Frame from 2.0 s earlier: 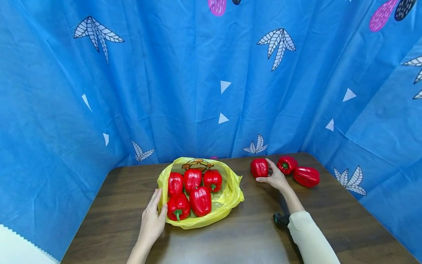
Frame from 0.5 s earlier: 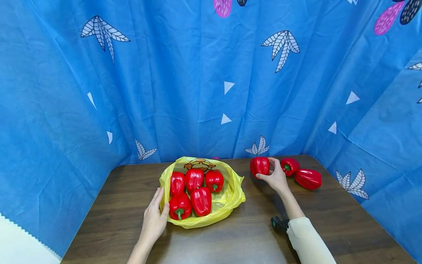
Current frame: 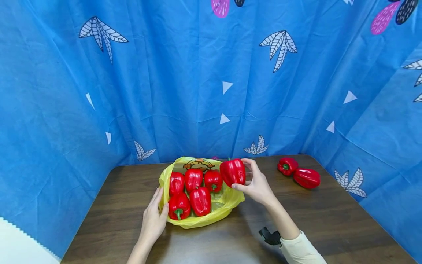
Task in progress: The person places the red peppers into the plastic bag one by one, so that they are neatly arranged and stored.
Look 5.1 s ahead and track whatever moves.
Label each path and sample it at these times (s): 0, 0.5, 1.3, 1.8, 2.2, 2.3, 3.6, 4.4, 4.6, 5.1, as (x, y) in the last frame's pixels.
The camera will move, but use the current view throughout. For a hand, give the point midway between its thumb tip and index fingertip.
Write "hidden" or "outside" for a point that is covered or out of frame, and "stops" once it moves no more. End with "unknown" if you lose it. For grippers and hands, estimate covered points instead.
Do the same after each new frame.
red bell pepper: (233, 172) (220, 191) (219, 195) stops
red bell pepper: (307, 178) (307, 178) (307, 178) (307, 178) (307, 178) (306, 173) (281, 162) (198, 168) (189, 174) (180, 181)
right hand: (237, 174) (222, 193) (222, 196) (263, 168) (307, 167) (311, 170) (284, 161) (195, 169) (185, 175) (180, 182)

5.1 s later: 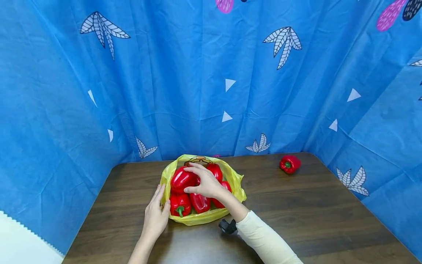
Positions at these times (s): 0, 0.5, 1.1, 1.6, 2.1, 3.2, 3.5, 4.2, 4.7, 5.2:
red bell pepper: (290, 164) (290, 164) (290, 164) (289, 163) (290, 163) (285, 163) (284, 163) (283, 165) (269, 153) (234, 152)
right hand: (183, 180) (207, 177) (284, 150) (296, 157) (296, 160) (290, 159) (289, 160) (288, 162) (272, 150) (236, 150)

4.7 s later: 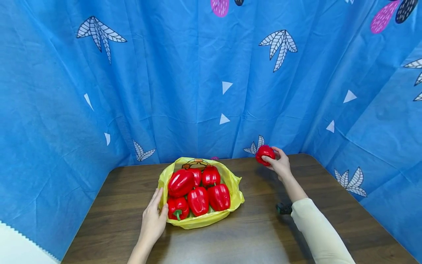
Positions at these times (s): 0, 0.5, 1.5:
red bell pepper: (266, 155) (231, 154) (206, 176)
right hand: (270, 152) (233, 152) (206, 173)

